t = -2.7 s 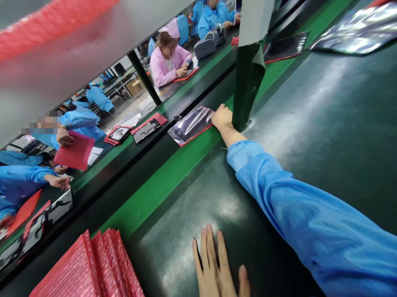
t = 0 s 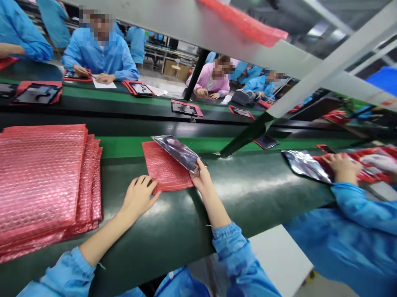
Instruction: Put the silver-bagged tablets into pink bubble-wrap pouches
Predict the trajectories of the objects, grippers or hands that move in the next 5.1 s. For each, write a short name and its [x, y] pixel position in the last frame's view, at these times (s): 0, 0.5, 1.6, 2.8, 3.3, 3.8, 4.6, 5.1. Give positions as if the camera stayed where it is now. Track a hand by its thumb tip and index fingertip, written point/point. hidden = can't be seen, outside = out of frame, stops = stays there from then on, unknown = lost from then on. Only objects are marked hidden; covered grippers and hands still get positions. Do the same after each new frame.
silver-bagged tablet: [178, 153] [192, 153] [199, 214] [174, 218] [169, 215] [180, 207] [187, 204] [151, 249]
pink bubble-wrap pouch: [166, 167] [155, 161] [146, 162] [133, 158] [130, 158] [140, 158] [149, 160] [149, 174]
left hand: [158, 189]/[157, 181] [163, 183]/[160, 180] [154, 181]/[160, 180] [136, 182]/[141, 180] [135, 180]/[137, 174] [138, 183]/[143, 179] [151, 193]/[152, 192] [146, 188]/[150, 191]
right hand: [195, 157]/[196, 159] [206, 156]/[207, 160] [227, 209]/[225, 208] [200, 206]/[197, 206] [194, 203]/[191, 201] [199, 206]/[196, 202] [203, 216]/[198, 211] [196, 258]/[182, 229]

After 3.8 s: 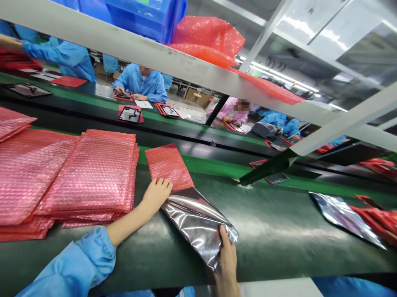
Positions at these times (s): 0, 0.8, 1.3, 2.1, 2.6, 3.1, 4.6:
silver-bagged tablet: [198, 223] [206, 221] [173, 253] outside outside outside outside
pink bubble-wrap pouch: [169, 168] [179, 171] [176, 183] [173, 245] [181, 252] [183, 256] [182, 273]
left hand: [164, 190]/[168, 187] [178, 200]/[178, 200] [174, 195]/[174, 199] [142, 289]/[135, 272] outside/[136, 284] outside outside
right hand: [220, 225]/[214, 222] [223, 235]/[216, 231] [218, 273]/[202, 243] [196, 288]/[191, 280] outside/[192, 291] outside outside

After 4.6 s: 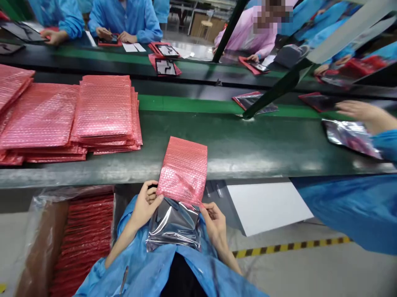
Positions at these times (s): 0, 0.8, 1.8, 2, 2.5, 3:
silver-bagged tablet: [176, 219] [174, 222] [174, 227] [172, 240] hidden hidden
pink bubble-wrap pouch: [183, 171] [179, 174] [172, 187] [171, 200] [196, 197] [186, 76]
left hand: [164, 194]/[157, 184] [164, 200]/[153, 188] [151, 218]/[149, 221] [149, 239]/[147, 237] [148, 206]/[137, 213] [151, 53]/[135, 79]
right hand: [201, 206]/[202, 209] [198, 204]/[197, 207] [196, 219]/[195, 223] [200, 232]/[200, 237] [244, 196]/[245, 200] [224, 71]/[225, 84]

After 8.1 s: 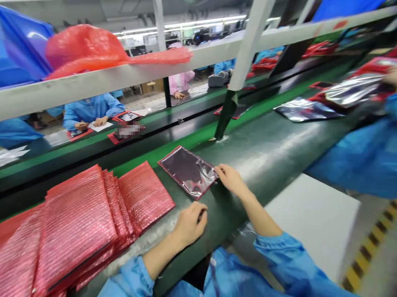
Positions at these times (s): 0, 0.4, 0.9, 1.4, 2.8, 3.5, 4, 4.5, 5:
silver-bagged tablet: [189, 171] [191, 166] [233, 166] [266, 182] [253, 225] [232, 214] [229, 200] stops
pink bubble-wrap pouch: [180, 181] [193, 187] [186, 161] [215, 180] [187, 164] [182, 166] [176, 167] [185, 158] [188, 166]
left hand: [206, 214]/[210, 211] [204, 212]/[209, 209] [204, 181]/[199, 177] [195, 185]/[195, 180] [190, 186]/[192, 181] [190, 183]/[191, 182] [188, 185]/[189, 184] [183, 181]/[182, 182] [185, 187]/[191, 192]
right hand: [214, 168]/[219, 174] [205, 166]/[206, 166] [264, 173]/[257, 173] [298, 197]/[289, 191] [282, 218]/[275, 218] [256, 202]/[253, 209] [252, 193]/[243, 197] unknown

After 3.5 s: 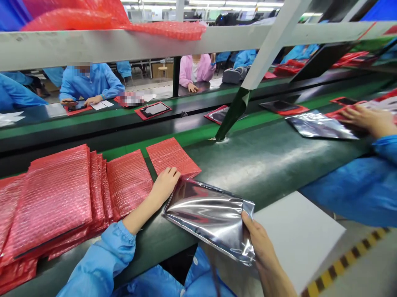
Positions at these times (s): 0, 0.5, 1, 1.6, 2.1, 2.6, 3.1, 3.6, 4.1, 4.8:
silver-bagged tablet: [210, 218] [211, 204] [211, 203] [211, 203] [189, 268] outside outside outside outside hidden
pink bubble-wrap pouch: [172, 160] [166, 160] [177, 153] [176, 162] [166, 186] [167, 208] [160, 212] [162, 232] [163, 288] outside
left hand: [176, 179]/[178, 178] [174, 180]/[176, 179] [170, 176]/[169, 176] [169, 183]/[175, 188] [157, 217]/[162, 214] [153, 260]/[156, 249] [142, 267]/[135, 256] outside outside outside
right hand: [237, 211]/[232, 217] [235, 201]/[226, 203] unknown

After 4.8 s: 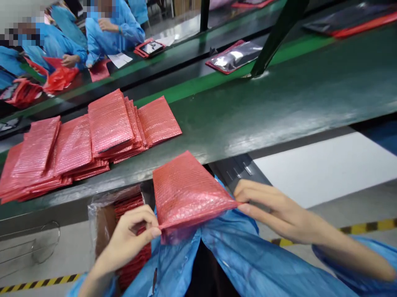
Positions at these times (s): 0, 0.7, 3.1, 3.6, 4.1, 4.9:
pink bubble-wrap pouch: [189, 195] [150, 83] [160, 125] stops
silver-bagged tablet: [237, 56] [237, 56] [202, 71] [196, 63] [186, 48] [198, 81]
pink bubble-wrap pouch: [220, 67] [220, 67] [207, 56] [203, 53] [196, 47] [224, 86]
left hand: [161, 232]/[155, 238] [119, 78]/[115, 93] unknown
right hand: [245, 209]/[244, 219] [178, 63]/[183, 76] [216, 59]/[220, 59] unknown

